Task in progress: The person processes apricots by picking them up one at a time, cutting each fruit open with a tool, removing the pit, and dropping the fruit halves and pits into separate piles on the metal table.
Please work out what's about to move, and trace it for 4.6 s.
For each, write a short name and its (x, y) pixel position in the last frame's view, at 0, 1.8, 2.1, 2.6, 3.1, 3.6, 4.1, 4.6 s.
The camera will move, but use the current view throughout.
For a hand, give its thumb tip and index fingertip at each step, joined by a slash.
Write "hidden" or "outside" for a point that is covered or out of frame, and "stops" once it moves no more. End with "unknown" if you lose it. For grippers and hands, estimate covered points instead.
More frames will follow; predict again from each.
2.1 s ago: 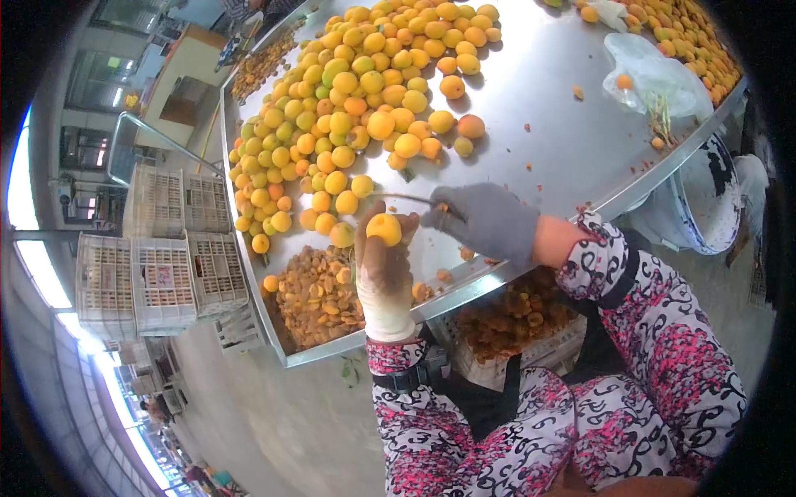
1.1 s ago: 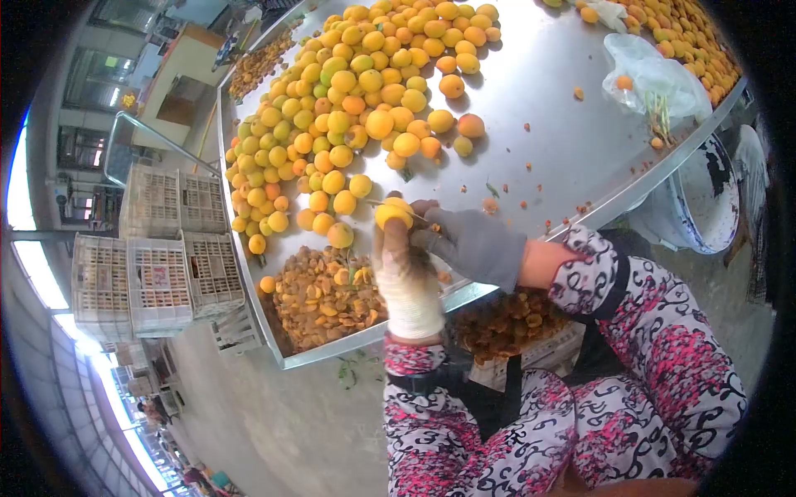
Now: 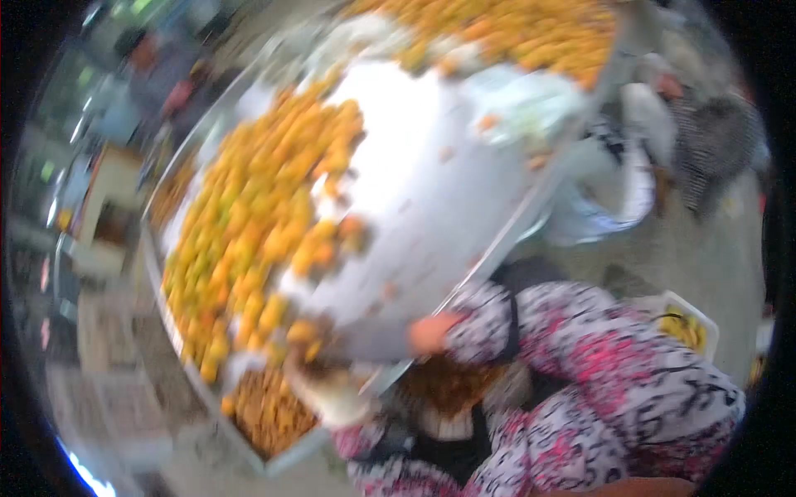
curved knife with red handle: hidden (359, 361) (339, 329) (324, 237) (333, 232) (332, 232) (325, 333) (341, 316)
yellow apricot: (303, 335) (305, 338) (305, 338) (357, 328) (361, 336) (356, 331) hidden hidden
left hand: (315, 346)/(299, 331) (297, 344)/(305, 328) (299, 342)/(304, 322) (327, 321)/(354, 311) (339, 321)/(360, 319) (331, 317)/(354, 309) (359, 329)/(314, 315) (329, 325)/(334, 313)
right hand: (351, 359)/(331, 354) (367, 388)/(372, 371) (334, 356)/(358, 357) (296, 255)/(313, 276) (305, 249)/(327, 271) (309, 238)/(338, 269) (337, 342)/(333, 327) (346, 328)/(343, 309)

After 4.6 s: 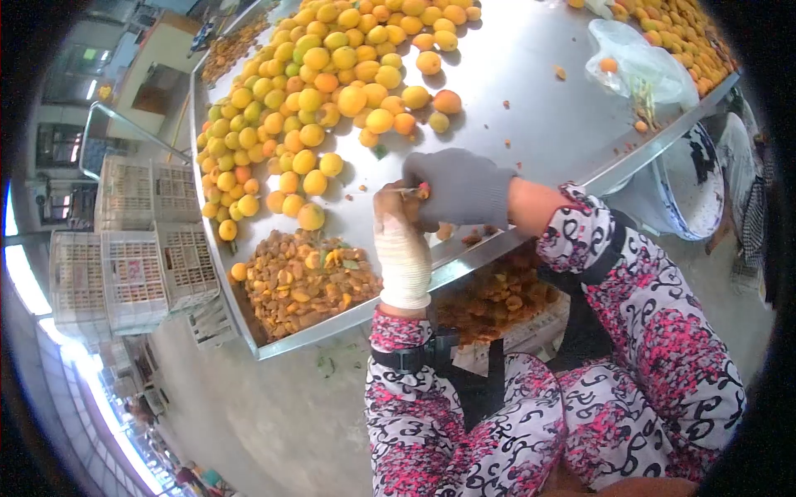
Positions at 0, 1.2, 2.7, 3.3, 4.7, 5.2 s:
curved knife with red handle: (417, 191) (407, 174) (413, 158) (408, 161) (410, 200) (401, 203)
yellow apricot: (315, 183) (315, 183) (315, 183) (371, 209) (356, 214) (364, 196)
left hand: (400, 197)/(408, 187) (510, 297)/(505, 282) (299, 231)/(270, 216) (381, 224)/(356, 184) (361, 224)/(346, 189) (344, 202)/(366, 173)
right hand: (420, 207)/(421, 184) (415, 195)/(414, 186) (421, 178)/(424, 169) (400, 185)/(404, 198) (406, 218)/(427, 207) (393, 219)/(404, 211)

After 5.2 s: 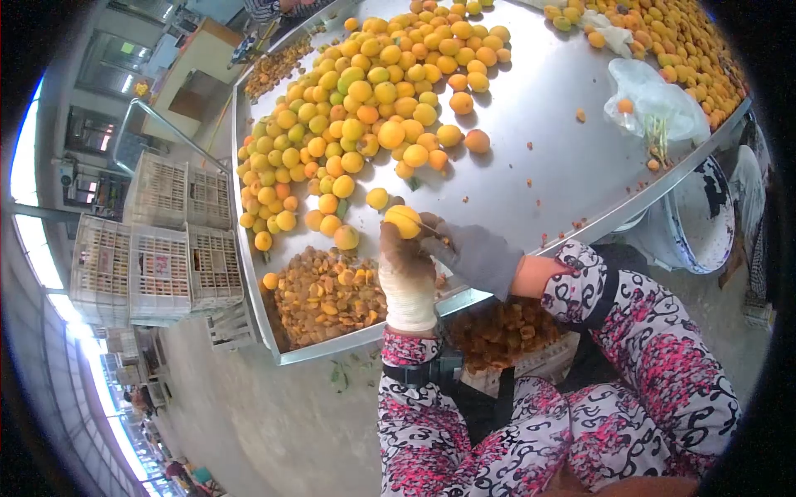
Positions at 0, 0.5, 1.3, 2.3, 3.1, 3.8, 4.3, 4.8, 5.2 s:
curved knife with red handle: (433, 231) (431, 215) (428, 233) (446, 182) (452, 169) (492, 134) (489, 136) (471, 146) (484, 129)
yellow apricot: (402, 222) (401, 211) (406, 221) (439, 226) (429, 235) (454, 245) (468, 243) (466, 254) (463, 250)
left hand: (385, 226)/(404, 202) (393, 220)/(399, 201) (392, 218)/(405, 205) (451, 227)/(417, 203) (451, 244)/(433, 221) (432, 228)/(463, 220) (452, 227)/(465, 230) stops
right hand: (426, 244)/(434, 238) (424, 225)/(437, 224) (420, 242)/(437, 238) (425, 193)/(425, 205) (427, 195)/(440, 194) (464, 140)/(467, 178) (453, 145)/(461, 176) (436, 158)/(437, 185) (448, 141)/(453, 177)

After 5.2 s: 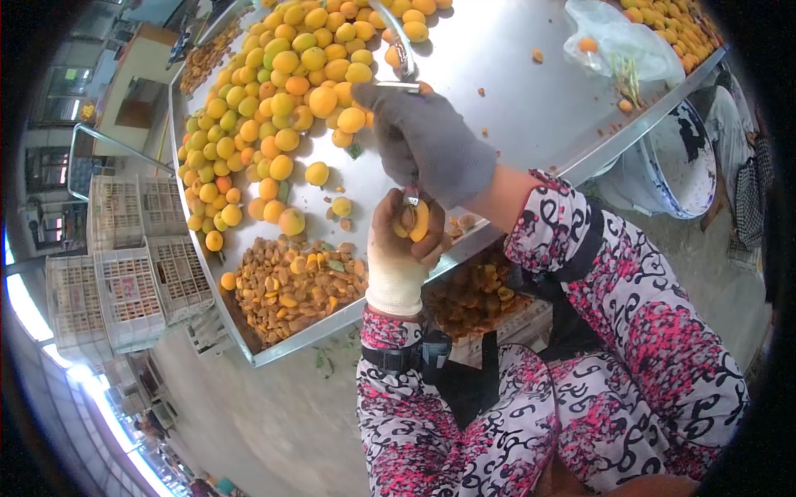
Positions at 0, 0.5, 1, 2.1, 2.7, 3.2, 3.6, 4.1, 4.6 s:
curved knife with red handle: (408, 72) (408, 87) (354, 186) (396, 172) (413, 89) (373, 130) (371, 143) (369, 183) (371, 187)
yellow apricot: (412, 220) (408, 228) hidden (375, 222) (461, 288) hidden hidden hidden hidden
red-orange apricot: (423, 89) (423, 89) (423, 89) (423, 89) (399, 131) (377, 174) (366, 202) (370, 218) (375, 221)
left hand: (388, 197)/(414, 196) (390, 197)/(408, 191) (393, 220)/(379, 200) (345, 205)/(381, 196) (469, 294)/(474, 265) (352, 213)/(351, 174) (361, 216)/(353, 185) (341, 223)/(369, 192) (363, 210)/(375, 193)
right hand: (363, 95)/(376, 138) (362, 111)/(373, 146) (332, 203)/(358, 183) (403, 199)/(413, 181) (415, 97)/(427, 83) (377, 193)/(361, 166) (370, 171)/(368, 171) (370, 202)/(374, 199) (367, 202)/(392, 199)

